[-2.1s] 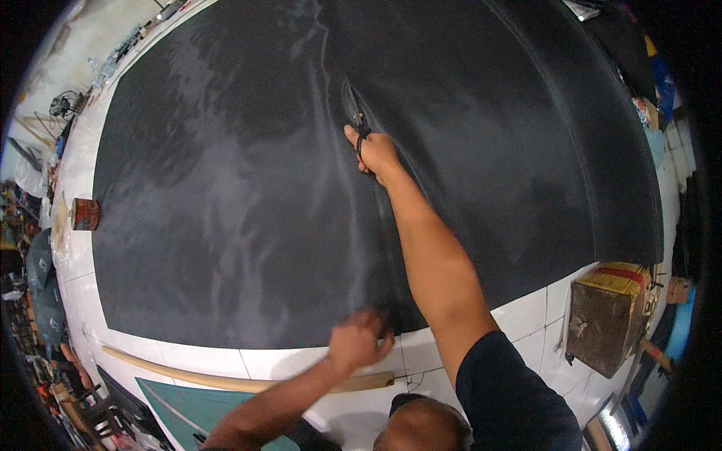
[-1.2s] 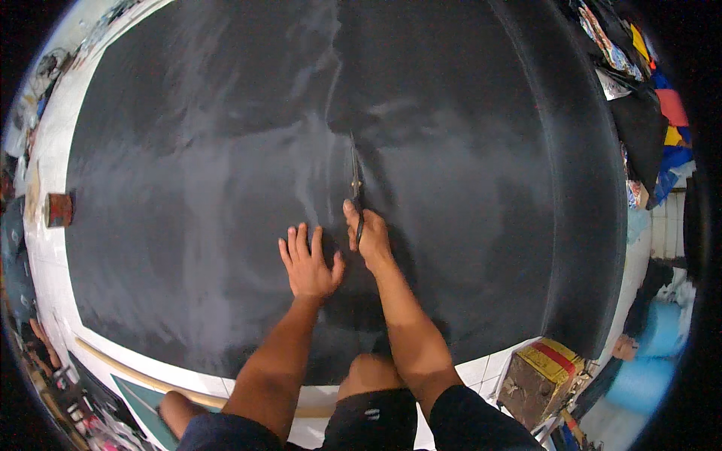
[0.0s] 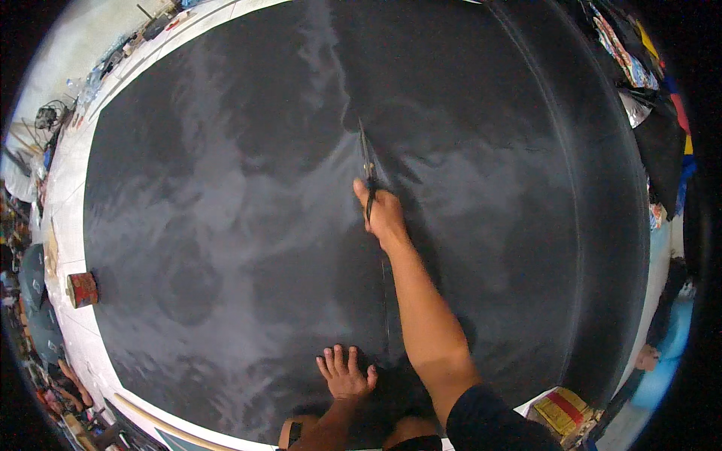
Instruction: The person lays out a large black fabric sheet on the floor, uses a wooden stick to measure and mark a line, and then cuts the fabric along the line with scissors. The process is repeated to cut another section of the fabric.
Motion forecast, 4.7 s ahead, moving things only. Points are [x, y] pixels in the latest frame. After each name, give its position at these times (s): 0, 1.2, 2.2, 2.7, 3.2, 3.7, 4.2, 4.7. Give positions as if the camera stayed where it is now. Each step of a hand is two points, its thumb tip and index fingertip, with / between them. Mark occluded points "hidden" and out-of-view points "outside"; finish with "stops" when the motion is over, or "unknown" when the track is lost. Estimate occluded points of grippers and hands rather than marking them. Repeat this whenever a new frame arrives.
black-handled scissors: [368, 171] [358, 83] [346, 21] [343, 8] [358, 5] [487, 285] [498, 293] outside
left hand: [370, 366]/[351, 348] [334, 161]/[312, 137] [335, 174]/[313, 151] [338, 180]/[316, 159] [336, 175]/[313, 151] [334, 158]/[313, 135] [330, 305]/[325, 285] [296, 449]/[284, 430]
right hand: [354, 183]/[368, 208] [351, 108]/[364, 133] [337, 35]/[348, 51] [336, 16]/[344, 31] [355, 29]/[358, 48] [463, 304]/[489, 300] [465, 301]/[487, 300] [433, 449]/[441, 448]

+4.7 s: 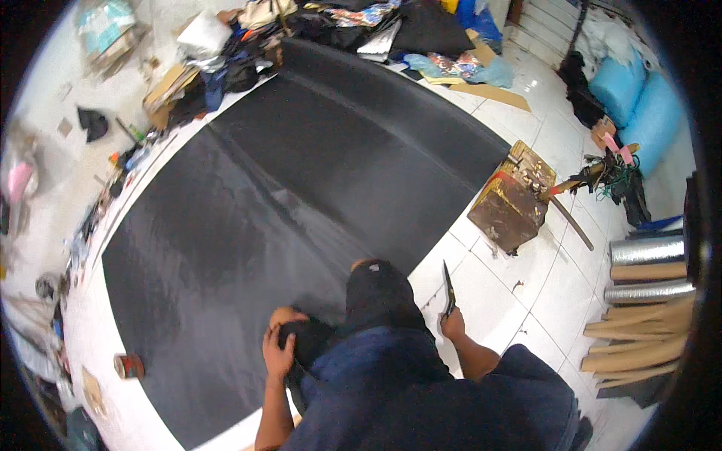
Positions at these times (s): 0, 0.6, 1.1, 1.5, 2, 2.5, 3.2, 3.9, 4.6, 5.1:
black-handled scissors: [449, 293] [458, 308] stops
large black fabric sheet on a roll: [350, 163] [350, 163] [359, 197] [370, 159] [361, 147] [330, 115] [299, 110] [223, 179] [170, 232] [160, 282]
left hand: [293, 337]/[278, 326] [304, 355]/[281, 340] [344, 428]/[320, 406] [372, 395]/[353, 394] [356, 114]/[348, 119] [295, 54]/[306, 69] [163, 95]/[166, 107] [74, 192]/[79, 194] [55, 258]/[59, 257] [43, 295]/[46, 294]
right hand: [442, 316]/[451, 312] [402, 296]/[411, 276] [393, 267]/[398, 269] [440, 197]/[437, 207] [470, 175]/[467, 179] [347, 59]/[355, 60] [266, 208]/[278, 206] [99, 373]/[102, 372] [80, 419]/[81, 418] [79, 433]/[78, 432]

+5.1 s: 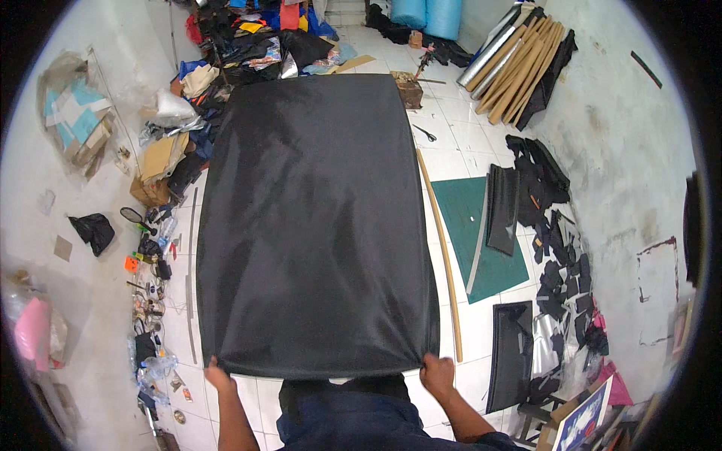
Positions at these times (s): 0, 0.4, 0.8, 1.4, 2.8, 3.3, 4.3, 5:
large black fabric sheet on a roll: [319, 214] [333, 248] [336, 269] [313, 269] [296, 271] [313, 251] [316, 253] [337, 266]
red tin can weight: [343, 332] [343, 332] [343, 332] [343, 332] [343, 332] [343, 332] [343, 326] [340, 369]
left hand: [213, 356]/[216, 353] [226, 379]/[231, 374] [277, 351]/[281, 352] [233, 341]/[235, 339] [204, 334]/[208, 327] [250, 314]/[249, 315] [285, 316]/[289, 318] [284, 324]/[285, 326]
right hand: [427, 368]/[427, 366] [415, 388]/[415, 386] [421, 345]/[421, 336] [441, 325]/[442, 321] [417, 331]/[420, 325] [402, 321]/[401, 311] [341, 331]/[345, 323] [340, 379]/[340, 371]

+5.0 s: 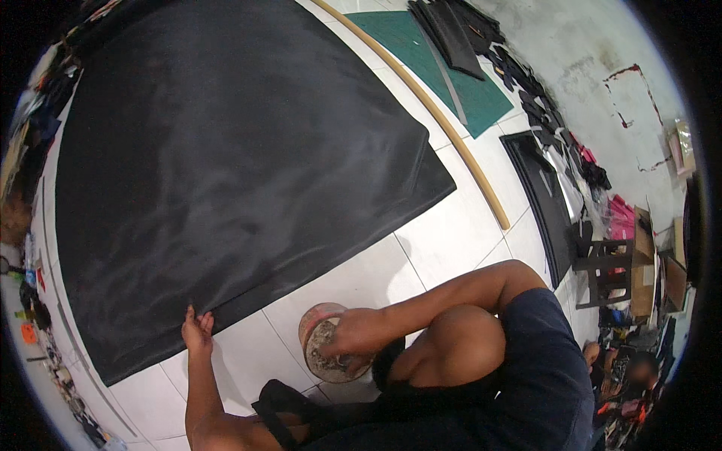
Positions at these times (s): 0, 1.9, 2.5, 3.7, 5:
large black fabric sheet on a roll: [231, 152] [267, 154] [266, 180] [262, 174] [186, 97]
red tin can weight: [331, 342] [328, 357] [328, 357] [328, 357] [338, 337]
left hand: [189, 306]/[196, 308] [177, 338]/[183, 345] [174, 348]/[180, 348] [177, 345]/[183, 347] [207, 336]/[188, 323]
right hand: [348, 368]/[337, 349] [448, 186]/[450, 184] [450, 184]/[452, 184] [441, 175]/[450, 179] [363, 356]/[349, 344]

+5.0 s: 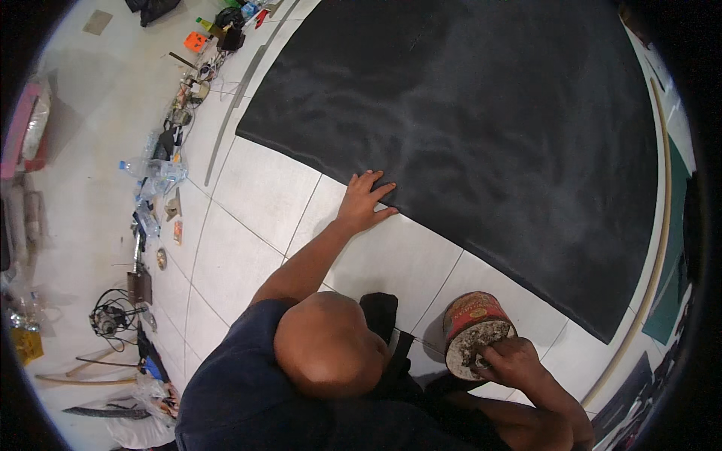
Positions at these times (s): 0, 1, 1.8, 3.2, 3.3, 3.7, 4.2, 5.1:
red tin can weight: [478, 336] [522, 242] [549, 225] stops
left hand: [393, 210]/[393, 184] [386, 218]/[393, 185] [524, 227]/[469, 179] unknown
right hand: [478, 371]/[486, 353] [517, 255]/[532, 241] outside unknown

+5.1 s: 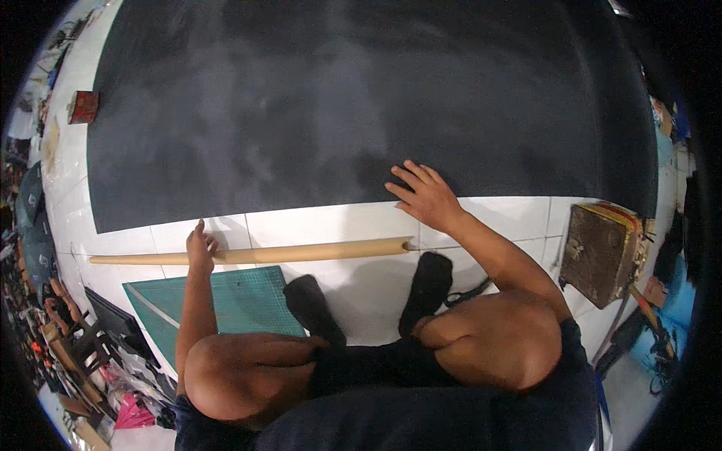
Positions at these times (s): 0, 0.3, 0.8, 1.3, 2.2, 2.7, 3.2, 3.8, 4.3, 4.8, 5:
long tan stick-like tube: [248, 256] [248, 256] [223, 255] [257, 206] outside [271, 5] outside [481, 18] [272, 155] [214, 255] [202, 235]
left hand: [200, 219]/[204, 225] [192, 206]/[195, 209] [190, 219]/[182, 229] [214, 206]/[214, 212] [229, 158]/[199, 154] unknown
right hand: [401, 203]/[392, 182] [415, 204]/[407, 188] [388, 253]/[374, 234] [413, 225]/[404, 198] [445, 58]/[450, 43] [347, 39]/[349, 21] [365, 34]/[369, 17] [504, 109]/[517, 97] [445, 207]/[437, 181] [383, 268]/[363, 240] [406, 265]/[396, 246]

